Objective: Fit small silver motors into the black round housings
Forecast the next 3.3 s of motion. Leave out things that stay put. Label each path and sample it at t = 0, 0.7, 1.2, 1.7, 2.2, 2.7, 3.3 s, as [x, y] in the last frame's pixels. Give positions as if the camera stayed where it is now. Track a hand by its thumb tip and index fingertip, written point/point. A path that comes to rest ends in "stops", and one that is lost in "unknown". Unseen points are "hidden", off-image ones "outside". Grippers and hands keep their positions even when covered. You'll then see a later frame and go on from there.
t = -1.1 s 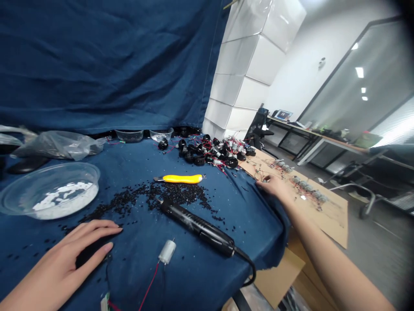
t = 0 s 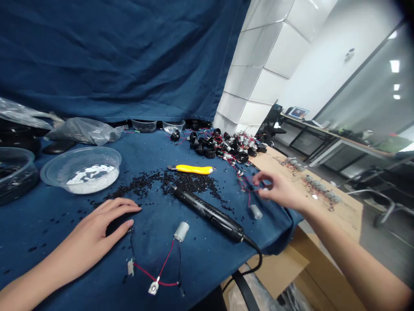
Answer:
small silver motor with red and black wires: hidden [258, 116] [199, 137] [157, 152] [127, 163] [145, 167] [151, 169]
left hand: [135, 219]/[142, 210] [135, 219]/[142, 211] [129, 220]/[142, 214] [127, 221]/[141, 214] [127, 222]/[140, 214] [127, 222]/[140, 214] [133, 190]/[145, 182]
right hand: [259, 189]/[257, 181] [260, 92]/[261, 96] [119, 111]/[123, 115] [110, 151]/[113, 142] [123, 124]/[127, 123] [142, 93]/[141, 96] [160, 140]/[163, 136]

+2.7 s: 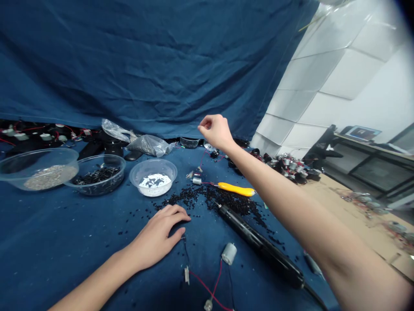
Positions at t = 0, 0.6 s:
left hand: [183, 227]/[192, 222] [192, 199]/[200, 193]
right hand: [205, 119]/[204, 121] [207, 156]/[209, 153]

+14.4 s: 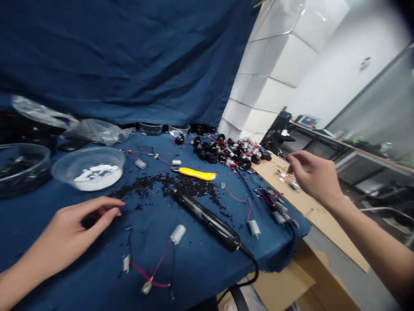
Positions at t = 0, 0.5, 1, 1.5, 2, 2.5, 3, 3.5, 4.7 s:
small silver motor with red and black wires: [178, 234] [178, 234] [174, 236] [166, 211] [159, 190] [174, 177] [179, 178] [179, 179] [175, 184]
clear plastic bowl of white parts: [90, 168] [90, 168] [90, 168] [90, 168] [90, 168] [90, 168] [90, 168] [84, 169] [74, 173]
left hand: [118, 212]/[120, 208] [112, 220]/[120, 218] unknown
right hand: [288, 161]/[285, 159] [194, 221]/[192, 213] [166, 245]/[167, 236] unknown

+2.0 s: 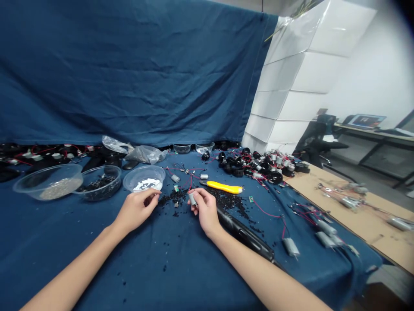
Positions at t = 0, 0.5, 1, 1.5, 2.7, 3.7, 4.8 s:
small silver motor with red and black wires: [192, 199] [205, 187] [209, 188] [208, 189] [205, 193] [202, 196] [202, 197]
left hand: [159, 196]/[162, 196] [167, 203]/[171, 205] [155, 189]/[158, 177] [150, 198]/[152, 189] [159, 199]/[149, 200] [146, 196]/[150, 191] [124, 218]/[119, 219]
right hand: [193, 189]/[189, 193] [205, 184]/[197, 181] [210, 181]/[200, 180] [207, 178]/[202, 181] [203, 185]/[195, 187] [199, 188]/[192, 190] [198, 189]/[190, 192]

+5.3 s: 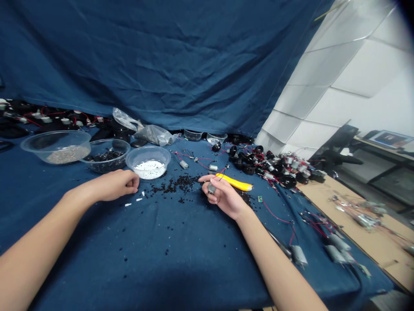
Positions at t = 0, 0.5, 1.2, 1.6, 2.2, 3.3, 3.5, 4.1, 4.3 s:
small silver motor with red and black wires: [212, 188] [210, 191] [208, 193] [205, 195] [204, 196] [204, 197] [205, 197] [206, 196] [209, 195]
small white plastic piece: [139, 200] [139, 200] [139, 200] [142, 197] [144, 201] [144, 158] hidden hidden hidden
left hand: [138, 191]/[132, 192] [144, 194]/[134, 198] [149, 183]/[147, 183] [141, 202]/[142, 197] [139, 202]/[136, 203] [146, 160]/[146, 159] [145, 160]/[147, 154] [184, 177]/[182, 172] [185, 178]/[183, 173]
right hand: [209, 180]/[201, 181] [207, 184]/[198, 185] [203, 188]/[195, 187] [200, 191]/[193, 190] [199, 193]/[192, 192] [198, 194]/[191, 193] [199, 193]/[191, 192] stops

